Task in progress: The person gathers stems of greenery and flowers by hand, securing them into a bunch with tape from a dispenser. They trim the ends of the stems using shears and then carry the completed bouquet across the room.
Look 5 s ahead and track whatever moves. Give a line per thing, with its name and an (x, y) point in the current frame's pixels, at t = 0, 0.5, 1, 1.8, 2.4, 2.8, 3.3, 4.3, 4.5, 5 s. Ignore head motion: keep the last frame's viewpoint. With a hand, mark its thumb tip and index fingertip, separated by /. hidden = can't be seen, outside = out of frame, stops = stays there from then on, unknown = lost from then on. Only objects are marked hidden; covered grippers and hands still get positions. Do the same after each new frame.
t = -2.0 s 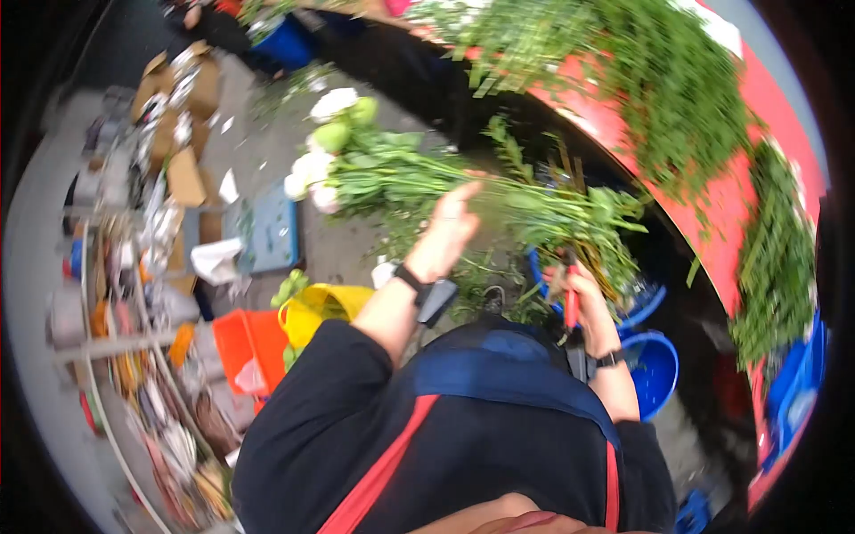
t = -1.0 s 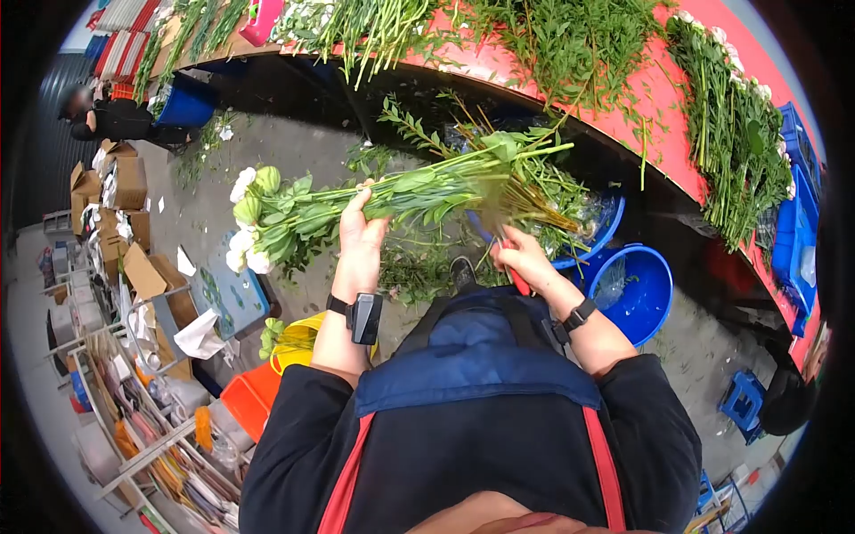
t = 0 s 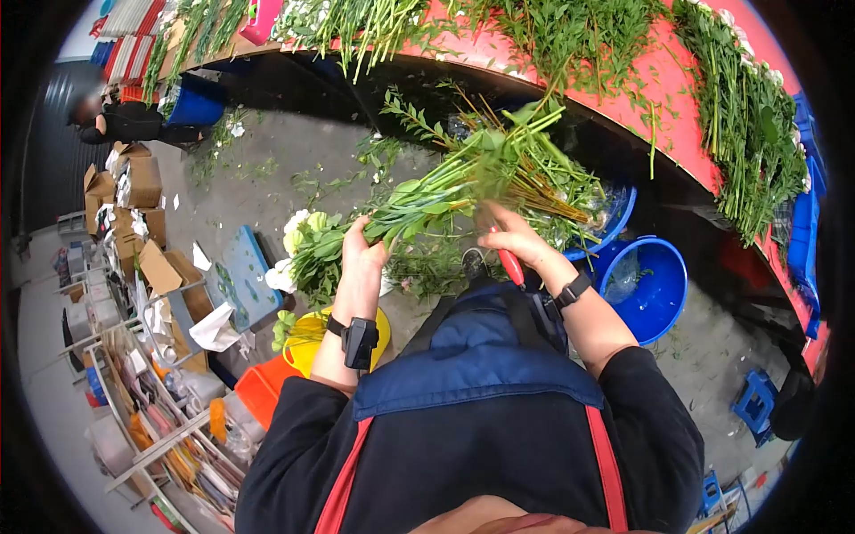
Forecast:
bunch of white flowers with green pods: (387, 218) (391, 224) (389, 238) (363, 229) outside (721, 35) (712, 49) (712, 49) (712, 49) hidden
red-handled pruning shears: (506, 256) (515, 263) (515, 254) (515, 243) (678, 128) (732, 99) (645, 30) outside outside hidden
left hand: (363, 213)/(376, 209) (365, 221)/(372, 213) (375, 231)/(385, 227) (370, 210)/(374, 203) (659, 79)/(647, 71) (684, 80)/(668, 67) (430, 230)/(424, 226) (246, 221)/(246, 222) (233, 199)/(234, 199) (221, 237)/(226, 242)
right hand: (483, 243)/(480, 203) (492, 247)/(484, 221) (493, 246)/(483, 206) (503, 253)/(497, 224) (655, 157)/(676, 125) (717, 105)/(730, 106) (628, 34)/(639, 43) (525, 20)/(549, 43) outside (79, 102)/(90, 97)

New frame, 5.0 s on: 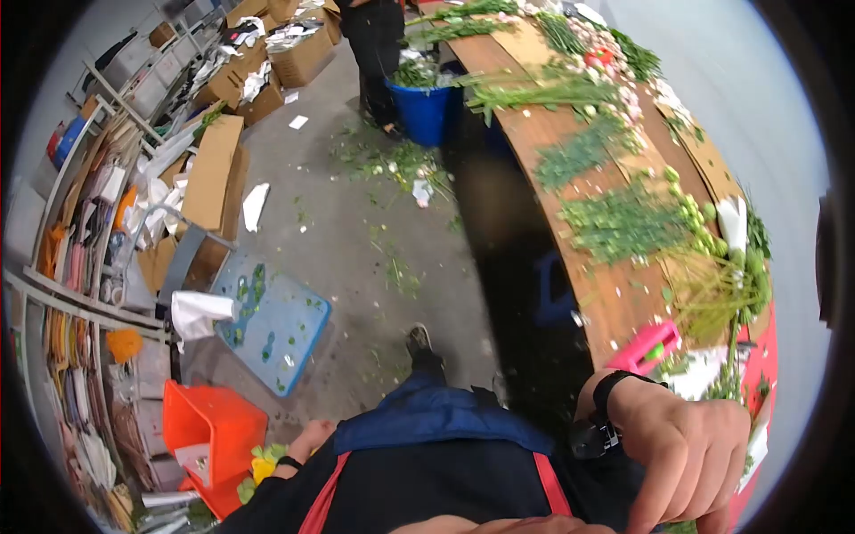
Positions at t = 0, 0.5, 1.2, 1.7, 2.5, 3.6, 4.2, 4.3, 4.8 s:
left hand: (335, 428)/(332, 425) (300, 180)/(301, 178) (262, 129)/(259, 134) (322, 23)/(324, 24) outside outside outside/(626, 1) outside outside

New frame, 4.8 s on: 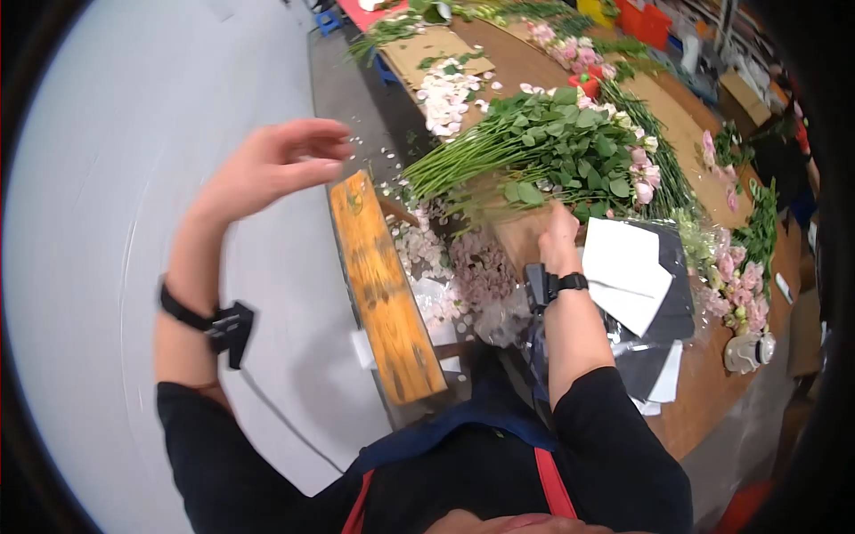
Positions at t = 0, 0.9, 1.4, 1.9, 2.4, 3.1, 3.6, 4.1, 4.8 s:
bunch of pale pink roses: (548, 147) (555, 136) (564, 115) (562, 66) (515, 112) (364, 168) (363, 266) (370, 290) (374, 267)
red and black scissors: hidden hidden hidden hidden hidden hidden (435, 253) (491, 286) (467, 262)
left hand: (340, 176)/(351, 137) (511, 157)/(506, 139) (512, 166)/(510, 145) (523, 123)/(523, 117) (515, 94)/(524, 99) (370, 253)/(361, 229) (375, 309)/(357, 300) (379, 321)/(368, 318) (380, 314)/(363, 301)
right hand: (551, 199)/(552, 200) (529, 146)/(519, 148) (525, 140)/(533, 140) (529, 105)/(555, 103) (526, 79)/(541, 76) (359, 226)/(373, 202) (369, 304)/(372, 298) (490, 297)/(493, 294) (455, 270)/(458, 269)

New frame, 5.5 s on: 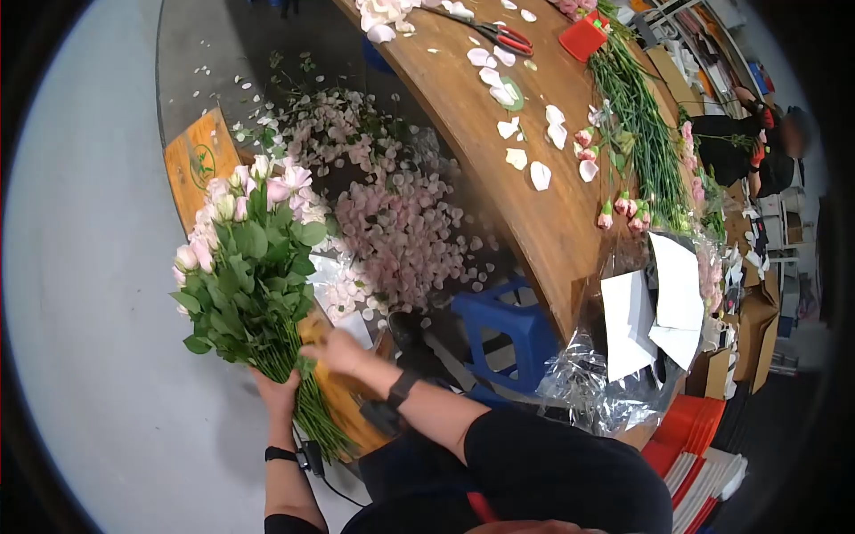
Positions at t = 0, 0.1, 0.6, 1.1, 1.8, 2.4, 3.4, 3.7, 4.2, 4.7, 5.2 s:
bunch of pale pink roses: (251, 287) (251, 289) (244, 318) hidden (746, 439) (743, 409) (776, 352) (778, 326) (768, 231) (750, 156) (720, 92)
left hand: (296, 370)/(253, 355) (295, 372)/(254, 357) (290, 428)/(266, 408) outside (714, 479)/(751, 443) (726, 431)/(737, 400) (762, 351)/(770, 337) (771, 330)/(773, 318) (765, 258)/(760, 259) (755, 186)/(752, 182) (730, 119)/(729, 123)
right hand: (302, 352)/(318, 336) (286, 362)/(299, 346) (284, 425)/(284, 404) unknown

